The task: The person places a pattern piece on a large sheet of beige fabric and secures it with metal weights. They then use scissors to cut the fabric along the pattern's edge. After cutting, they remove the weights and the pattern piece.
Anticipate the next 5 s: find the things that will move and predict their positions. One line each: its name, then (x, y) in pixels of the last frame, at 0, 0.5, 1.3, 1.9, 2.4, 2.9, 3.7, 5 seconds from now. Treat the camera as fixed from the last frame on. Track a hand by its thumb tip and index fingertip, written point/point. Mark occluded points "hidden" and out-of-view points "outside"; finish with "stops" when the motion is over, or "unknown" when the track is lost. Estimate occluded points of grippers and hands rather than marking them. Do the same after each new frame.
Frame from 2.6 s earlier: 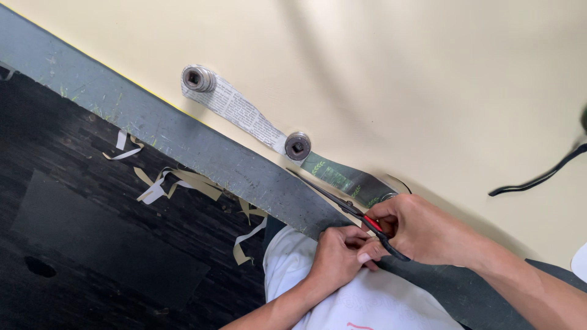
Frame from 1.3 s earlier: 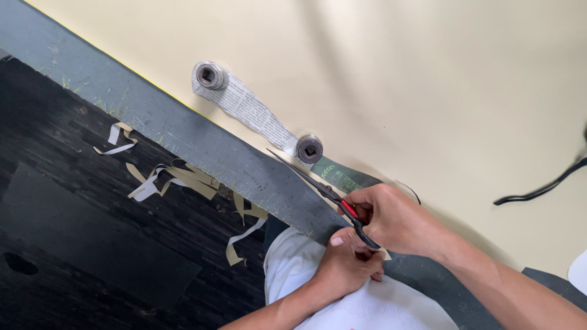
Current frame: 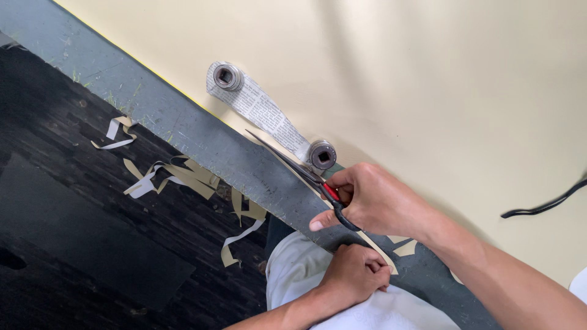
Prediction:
scissors with red and black handles: (309, 176) (298, 169) (275, 154) (258, 142) (249, 136) (410, 139) (457, 252) (436, 225)
thin beige fabric strip: (367, 240) (355, 232) (336, 218) (323, 210) (316, 207) (245, 163) stops
left hand: (390, 271)/(386, 278) (389, 272)/(385, 278) (385, 273)/(384, 276) (384, 275)/(384, 276) (382, 276)/(382, 277) (346, 254)/(343, 250) (361, 210)/(353, 178) (336, 189)/(295, 158)
right hand: (312, 229)/(351, 216) (298, 220)/(336, 207) (274, 205)/(303, 188) (262, 195)/(288, 179) (250, 190)/(281, 173) (410, 196)/(414, 170) (473, 299)/(467, 275) (451, 274)/(456, 253)

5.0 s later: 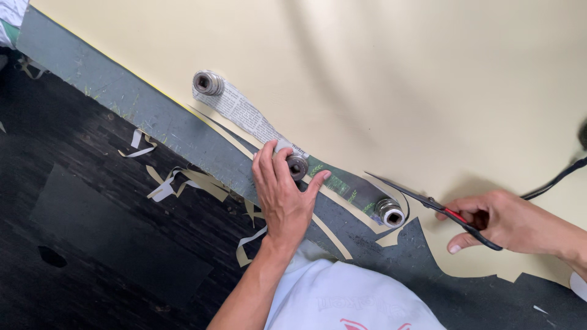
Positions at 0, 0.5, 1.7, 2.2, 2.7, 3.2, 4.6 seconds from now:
scissors with red and black handles: (431, 204) (416, 196) (365, 184) (356, 186) (345, 186) (345, 187) (349, 174)
left hand: (329, 176)/(289, 150) (329, 178)/(289, 154) (327, 179)/(290, 159) (329, 179)/(292, 160) (330, 179)/(292, 160) (337, 192)/(293, 157) (304, 166)/(262, 131)
right hand: (448, 247)/(453, 228) (431, 240)/(443, 221) (369, 231)/(389, 217) (352, 232)/(380, 222) (340, 230)/(363, 219) (337, 229)/(358, 219) (347, 221)/(367, 208)

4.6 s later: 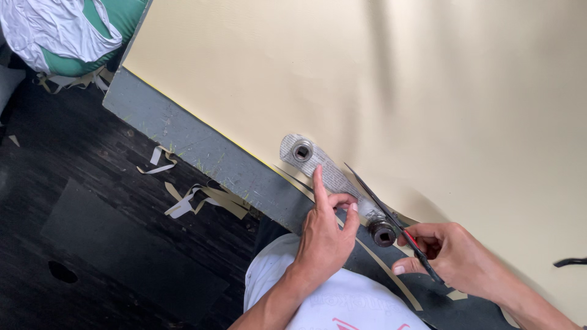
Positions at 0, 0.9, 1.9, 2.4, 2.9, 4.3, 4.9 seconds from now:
scissors with red and black handles: (393, 218) (379, 190) (367, 156) (384, 143) (395, 148) (382, 79) (322, 80)
left hand: (354, 208)/(314, 167) (357, 207)/(318, 162) (358, 204)/(320, 162) (359, 211)/(327, 166) (304, 167)/(274, 129) (307, 166)/(270, 114) (311, 169)/(275, 119)
right hand: (390, 266)/(406, 253) (380, 237)/(388, 220) (378, 204)/(387, 185) (406, 190)/(416, 173) (433, 191)/(434, 168) (450, 71)/(424, 50) (385, 52)/(364, 44)

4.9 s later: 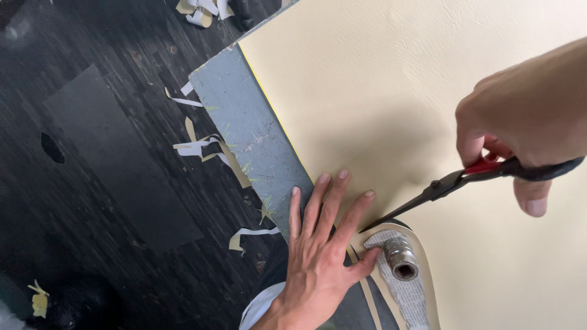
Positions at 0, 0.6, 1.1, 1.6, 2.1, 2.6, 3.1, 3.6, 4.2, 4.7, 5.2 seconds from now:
scissors with red and black handles: (442, 187) (419, 199) (509, 245) outside outside stops
steel socket weight: (401, 259) (401, 259) (401, 259) (425, 271) (443, 281) (463, 312) stops
dark socket weight: outside outside outside outside outside (369, 317) (439, 319) stops
shiny chrome socket weight: outside outside outside outside outside (430, 304) outside stops
newspaper pattern piece: (413, 303) (413, 303) (413, 303) (413, 303) (413, 303) (413, 303) (370, 321) outside outside outside outside
beige fabric piece with white backing: hidden hidden (340, 281) (340, 281) (340, 281) (340, 281) (340, 281) (331, 253) (351, 272) (377, 314) (348, 265)
left hand: (376, 254)/(368, 195) (377, 256)/(368, 195) (368, 257)/(355, 189) (363, 264)/(386, 236) (420, 235)/(442, 217) (358, 282)/(367, 264) (370, 275)/(368, 246) outside/(375, 326) outside outside/(387, 318) (317, 253)/(324, 241)
right hand: (538, 212)/(500, 172) (506, 211)/(458, 176) (553, 322)/(528, 267) outside outside outside outside/(369, 312) outside/(380, 319) outside outside outside/(357, 321)

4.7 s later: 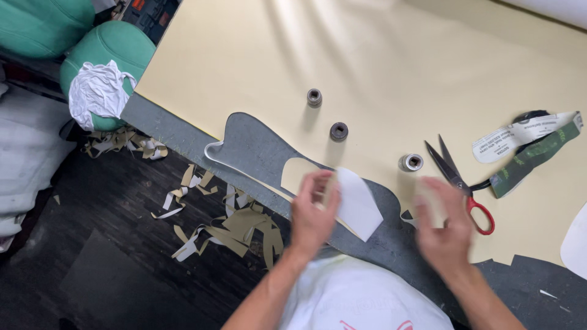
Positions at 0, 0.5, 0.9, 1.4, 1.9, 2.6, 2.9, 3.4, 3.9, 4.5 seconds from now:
scissors with red and black handles: (461, 188) (461, 188) (461, 188) (461, 188) (461, 188) (461, 188) (461, 188) (461, 188) (451, 183) (406, 258)
shiny chrome socket weight: (411, 162) (411, 162) (411, 162) (411, 162) (411, 162) (411, 162) (390, 168) (313, 192) stops
beige fabric piece with white backing: (347, 197) (313, 186) (310, 186) (309, 186) (315, 189) (318, 195) (319, 196) (307, 187) (306, 182) (296, 180)
left hand: (339, 191)/(333, 179) (273, 182)/(275, 172) (282, 184)/(275, 172) (281, 185)/(274, 172) (287, 184)/(273, 170) (287, 185)/(280, 171) (288, 186)/(281, 173) (288, 189)/(282, 174) (344, 219)/(345, 206) (341, 216)/(344, 205)
right hand: (422, 202)/(428, 183) (330, 233)/(323, 202) (323, 230)/(316, 199) (324, 232)/(316, 200) (344, 223)/(343, 187) (403, 187)/(414, 159) (387, 178)/(392, 156) (332, 211)/(323, 189) (444, 218)/(454, 197) (402, 297)/(400, 271)

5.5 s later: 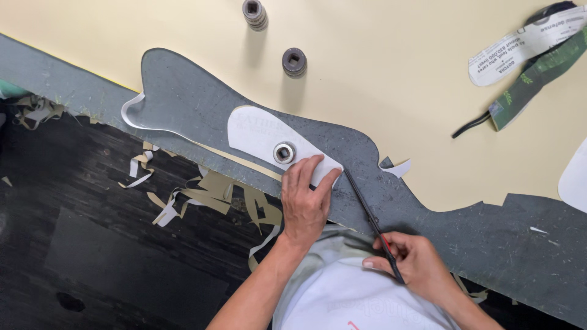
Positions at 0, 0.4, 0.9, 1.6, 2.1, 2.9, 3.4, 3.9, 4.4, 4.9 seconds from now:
scissors with red and black handles: (372, 220) (374, 223) (374, 223) (390, 188) (382, 168) (406, 189) (383, 231) (386, 232) (393, 221) (395, 212)
shiny chrome socket weight: (284, 153) (284, 153) (284, 153) (284, 153) (284, 153) (355, 174) (387, 183) (417, 193) hidden hidden
beige fabric piece with white backing: (273, 142) (273, 142) (273, 141) (276, 153) (296, 168) (285, 134) (363, 197) (377, 192) (420, 194) (431, 177)
thin beige fabric strip: (202, 146) (202, 146) (202, 146) (202, 146) (198, 130) (244, 5) stops
left hand: (329, 183)/(337, 169) (328, 184)/(336, 171) (328, 185)/(337, 171) (266, 164)/(252, 149) (258, 142)/(245, 133) (351, 172)/(364, 179) (409, 191)/(431, 207) (433, 191)/(454, 199) (415, 185)/(436, 183) (391, 182)/(433, 184)
right hand: (365, 263)/(380, 259) (369, 269)/(375, 259) (363, 266)/(377, 259) (394, 232)/(407, 220) (377, 208)/(388, 198) (362, 223)/(369, 219) (325, 235)/(329, 233) (326, 224)/(325, 221) (323, 222)/(325, 215) (326, 210)/(327, 206)

